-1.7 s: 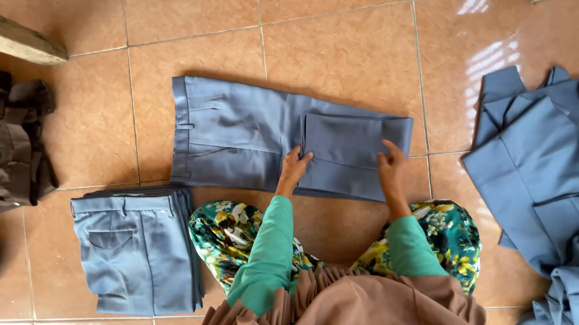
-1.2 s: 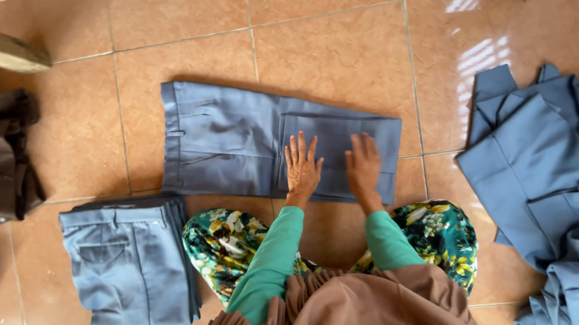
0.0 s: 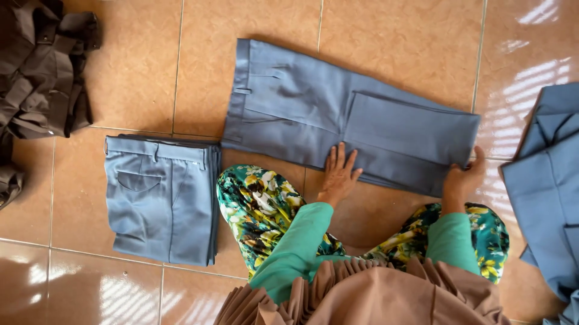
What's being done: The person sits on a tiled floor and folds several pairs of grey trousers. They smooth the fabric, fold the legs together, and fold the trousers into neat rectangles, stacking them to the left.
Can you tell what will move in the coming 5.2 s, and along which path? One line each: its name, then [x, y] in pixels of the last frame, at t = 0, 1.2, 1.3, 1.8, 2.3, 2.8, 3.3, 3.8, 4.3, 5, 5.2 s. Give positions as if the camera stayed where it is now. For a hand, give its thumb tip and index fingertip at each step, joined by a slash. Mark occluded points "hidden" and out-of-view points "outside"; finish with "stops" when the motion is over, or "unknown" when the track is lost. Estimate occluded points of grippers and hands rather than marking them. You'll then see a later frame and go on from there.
grey-blue trousers: [344, 122] [352, 125] [353, 125] [354, 126] [352, 128] [349, 129] [349, 126] [379, 133] [365, 129] stops
left hand: [361, 170]/[355, 150] [242, 149]/[223, 131] [246, 147]/[227, 125] [335, 174]/[333, 171] [351, 159]/[340, 156] [346, 158]/[342, 152] [344, 163]/[349, 152] [350, 170]/[365, 152] [405, 200]/[395, 193] [325, 145]/[312, 135] [313, 141]/[305, 136]
right hand: [458, 167]/[479, 147] [348, 167]/[352, 151] [358, 167]/[356, 158] [359, 174]/[361, 167] [365, 173]/[363, 173] [428, 191]/[421, 179] [462, 160]/[487, 153] [511, 175]/[513, 158] [367, 110]/[384, 93] [381, 161]/[389, 142] [384, 165]/[391, 148]

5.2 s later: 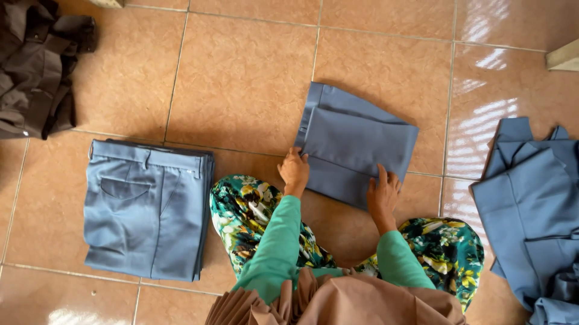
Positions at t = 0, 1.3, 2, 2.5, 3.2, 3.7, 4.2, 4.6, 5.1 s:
grey-blue trousers: [355, 144] [357, 154] [353, 155] [356, 162] [314, 174] [352, 150] [350, 154] [345, 155] [345, 153]
left hand: [306, 156]/[298, 152] [326, 167]/[326, 150] [324, 166]/[324, 149] [324, 181]/[303, 173] [318, 185]/[299, 175] [362, 189]/[354, 206] [302, 176]/[285, 175] [360, 209]/[360, 182] [362, 210]/[361, 183]
right hand: [372, 181]/[379, 166] [342, 152]/[345, 135] [385, 191]/[395, 173] [363, 218]/[382, 185] [351, 213]/[346, 195] [373, 196]/[387, 183] [379, 205]/[391, 191] [398, 147]/[406, 145] [395, 133]/[405, 135]

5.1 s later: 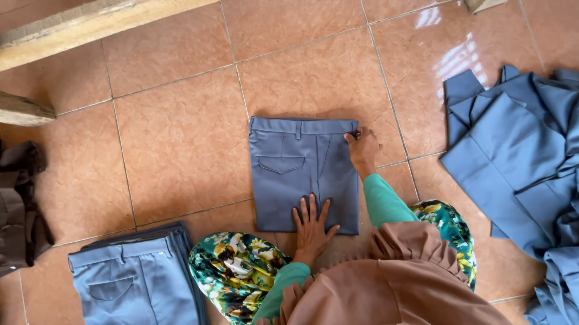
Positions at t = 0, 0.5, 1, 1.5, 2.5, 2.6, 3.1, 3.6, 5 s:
grey-blue trousers: [305, 174] [310, 168] [315, 169] [317, 170] [275, 203] [242, 212] [133, 304] [146, 297] [134, 314]
left hand: [339, 226]/[328, 200] [338, 222]/[329, 196] [306, 175]/[303, 157] [282, 194]/[277, 193] [244, 241]/[239, 221] [207, 254]/[199, 235] outside outside [181, 252]/[158, 245]
right hand: [347, 135]/[358, 131] [355, 134]/[368, 128] [340, 155]/[350, 138] [349, 164]/[359, 144] [327, 164]/[329, 157] [287, 166]/[288, 156] [153, 243]/[163, 215] [172, 256]/[177, 226] [188, 243]/[172, 226]

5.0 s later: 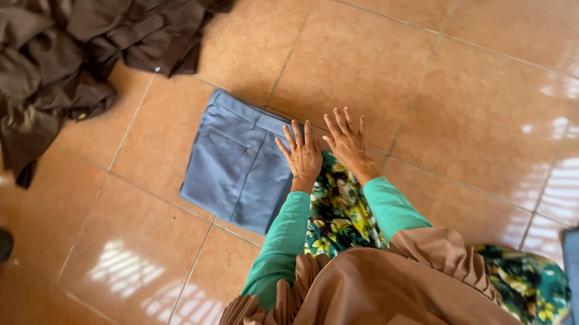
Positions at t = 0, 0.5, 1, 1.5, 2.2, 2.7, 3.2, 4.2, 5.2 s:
grey-blue trousers: hidden hidden outside outside outside outside outside outside [568, 219]
left hand: [315, 141]/[305, 122] [368, 139]/[364, 118] [445, 162]/[452, 140] [564, 258]/outside outside outside/[578, 258] [516, 215]/[502, 210] [494, 196]/[491, 199] [398, 129]/[384, 125]
right hand: [323, 138]/[324, 116] [382, 143]/[391, 122] [459, 171]/[480, 157] [565, 261]/outside outside outside [561, 234]/[568, 235] outside [448, 187]/[446, 174]

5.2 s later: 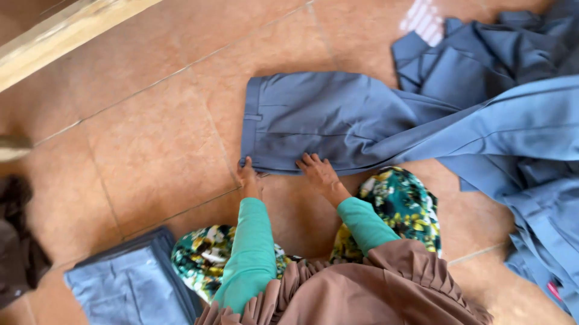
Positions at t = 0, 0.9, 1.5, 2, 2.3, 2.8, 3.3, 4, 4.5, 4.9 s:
grey-blue trousers: [389, 126] [292, 153] [258, 171] [242, 178] [235, 156] [212, 192] [209, 178] [225, 174] [237, 167] [245, 161]
left hand: [248, 150]/[239, 153] [238, 185]/[246, 194] [229, 202]/[231, 213] [245, 189]/[258, 197] [226, 161]/[236, 166] [157, 215]/[175, 212] [218, 181]/[214, 192] [224, 200]/[225, 208] [246, 156]/[244, 143] [246, 146]/[246, 133]
right hand: [309, 169]/[298, 161] [294, 186]/[289, 185] [328, 171]/[324, 170] [343, 204]/[348, 206] [345, 183]/[344, 183] [319, 204]/[301, 199] [339, 152]/[329, 150] [360, 178]/[346, 169] [351, 141]/[365, 140] [356, 135]/[354, 115]

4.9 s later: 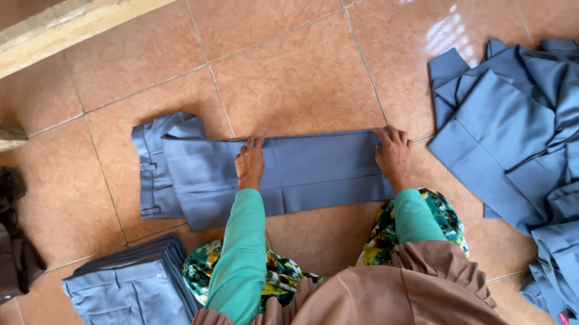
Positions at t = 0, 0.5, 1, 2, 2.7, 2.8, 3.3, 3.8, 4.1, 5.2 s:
grey-blue trousers: [267, 173] [267, 170] [268, 171] [261, 171] [263, 168] [265, 171] [298, 170] [287, 163] [282, 164] [277, 160]
left hand: [260, 151]/[261, 137] [265, 148]/[258, 140] [261, 143]/[257, 141] [302, 160]/[299, 142] [296, 168]/[283, 152] [293, 174]/[280, 160] [354, 166]/[348, 155] [357, 145]/[361, 144] [301, 157]/[296, 158] [323, 170]/[313, 151]
right hand: [378, 149]/[378, 129] [378, 145]/[382, 134] [384, 138]/[389, 133] [357, 152]/[361, 135] [379, 160]/[407, 143] [378, 160]/[400, 149] [439, 155]/[443, 128] [358, 153]/[371, 124] [321, 164]/[325, 148] [378, 137]/[390, 120]

